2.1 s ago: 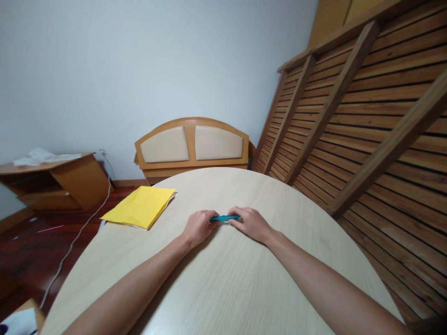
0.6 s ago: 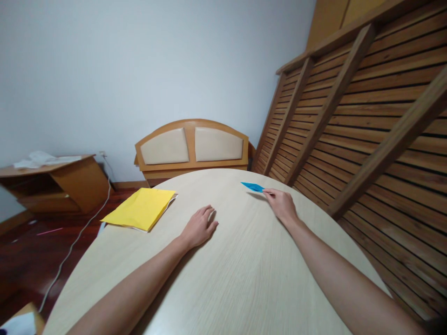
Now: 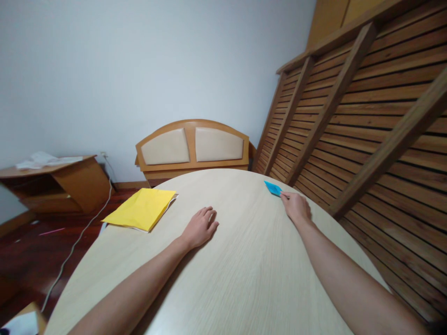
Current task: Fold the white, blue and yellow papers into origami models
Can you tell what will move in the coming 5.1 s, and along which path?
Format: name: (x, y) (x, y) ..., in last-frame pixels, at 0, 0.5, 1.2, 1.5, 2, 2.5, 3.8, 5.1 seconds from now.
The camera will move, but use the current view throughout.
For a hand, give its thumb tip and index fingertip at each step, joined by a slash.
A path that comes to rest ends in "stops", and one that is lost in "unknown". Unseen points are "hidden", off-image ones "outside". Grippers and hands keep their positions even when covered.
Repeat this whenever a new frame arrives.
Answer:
yellow paper sheet: (141, 208) (141, 208) (141, 208) (141, 208) (139, 209) (192, 202) (230, 240) (227, 217)
left hand: (217, 222)/(217, 214) (217, 222)/(217, 215) (183, 206)/(179, 200) (179, 206)/(174, 201) (179, 204)/(173, 204) (212, 216)/(215, 208) (222, 227)/(220, 212) (227, 241)/(228, 221)
right hand: (282, 195)/(282, 193) (276, 196)/(275, 192) (235, 225)/(230, 214) (235, 224)/(230, 215) (235, 225)/(231, 215) (236, 219)/(232, 213) (233, 221)/(231, 210) (235, 236)/(228, 216)

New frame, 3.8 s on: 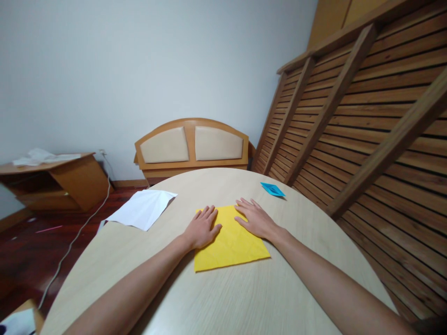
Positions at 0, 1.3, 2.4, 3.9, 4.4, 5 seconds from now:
yellow paper sheet: (229, 238) (226, 215) (225, 210) (227, 214) (232, 217) (229, 220)
left hand: (221, 225)/(219, 211) (226, 240)/(227, 220) (218, 229)/(221, 218) (209, 215)/(207, 195) (220, 225)/(228, 219) (223, 236)/(231, 223)
right hand: (232, 220)/(230, 209) (234, 234)/(227, 214) (237, 225)/(231, 220) (246, 206)/(243, 196) (226, 221)/(221, 210) (232, 217)/(231, 203)

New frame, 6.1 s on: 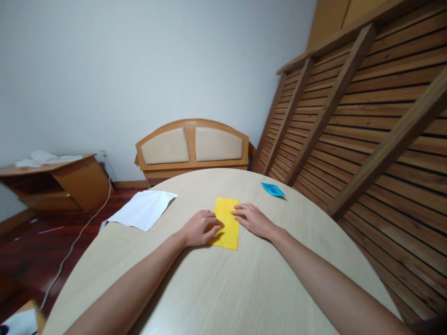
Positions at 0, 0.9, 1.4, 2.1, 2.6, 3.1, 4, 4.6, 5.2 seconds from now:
yellow paper sheet: (226, 222) (221, 218) (220, 217) (221, 216) (220, 211) (223, 213) (223, 219) (227, 222) (229, 231)
left hand: (221, 228)/(225, 228) (215, 223)/(218, 214) (221, 245)/(225, 225) (220, 241)/(224, 225) (217, 227)/(225, 223) (217, 215)/(218, 219) (218, 225)/(223, 215) (225, 237)/(230, 220) (217, 231)/(229, 219)
right hand: (235, 217)/(230, 214) (231, 240)/(225, 221) (232, 234)/(227, 221) (234, 232)/(228, 223) (232, 223)/(232, 222) (232, 218)/(229, 219) (225, 225)/(221, 210) (227, 224)/(227, 208) (228, 242)/(222, 211)

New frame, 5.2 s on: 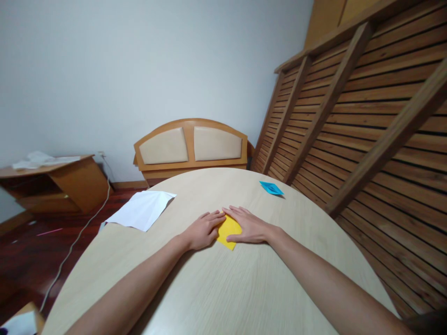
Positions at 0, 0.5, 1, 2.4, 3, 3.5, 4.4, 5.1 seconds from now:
yellow paper sheet: (228, 230) (223, 228) (224, 225) (221, 219) (229, 224) (230, 226) (223, 222) (221, 214)
left hand: (217, 230)/(228, 218) (220, 230)/(224, 215) (221, 229)/(219, 210) (218, 225)/(216, 209) (222, 236)/(231, 231) (220, 230)/(226, 225) (215, 217)/(215, 201) (210, 209)/(214, 209)
right hand: (227, 241)/(221, 210) (222, 233)/(218, 213) (224, 228)/(225, 209) (228, 225)/(226, 211) (233, 220)/(227, 211) (233, 219)/(229, 214) (230, 215)/(226, 208) (231, 213)/(228, 209)

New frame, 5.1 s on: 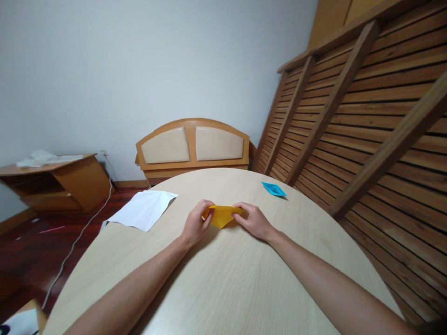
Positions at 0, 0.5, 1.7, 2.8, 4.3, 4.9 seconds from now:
left hand: (212, 211)/(216, 210) (208, 221)/(221, 214) (211, 213)/(213, 216) (218, 223)/(214, 214) (219, 235)/(228, 216) (220, 228)/(226, 218)
right hand: (233, 215)/(230, 210) (239, 211)/(234, 210) (231, 219)/(227, 221) (245, 229)/(231, 223) (237, 219)/(232, 210) (226, 225)/(225, 214)

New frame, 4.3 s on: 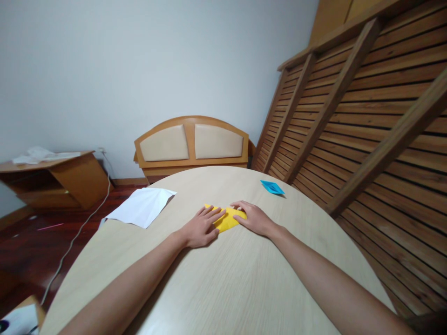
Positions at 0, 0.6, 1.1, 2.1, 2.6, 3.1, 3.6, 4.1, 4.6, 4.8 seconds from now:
left hand: (218, 232)/(226, 213) (219, 225)/(225, 215) (221, 228)/(230, 219) (222, 229)/(227, 228) (214, 227)/(224, 228) (219, 228)/(223, 225) (220, 230)/(225, 223) (219, 233)/(228, 227) (225, 234)/(232, 224) (226, 233)/(231, 224)
right hand: (235, 216)/(230, 207) (224, 222)/(223, 211) (223, 230)/(224, 208) (241, 207)/(236, 202) (232, 224)/(224, 216) (227, 227)/(223, 224) (225, 236)/(221, 212) (226, 224)/(222, 212) (228, 229)/(222, 213) (229, 224)/(223, 214)

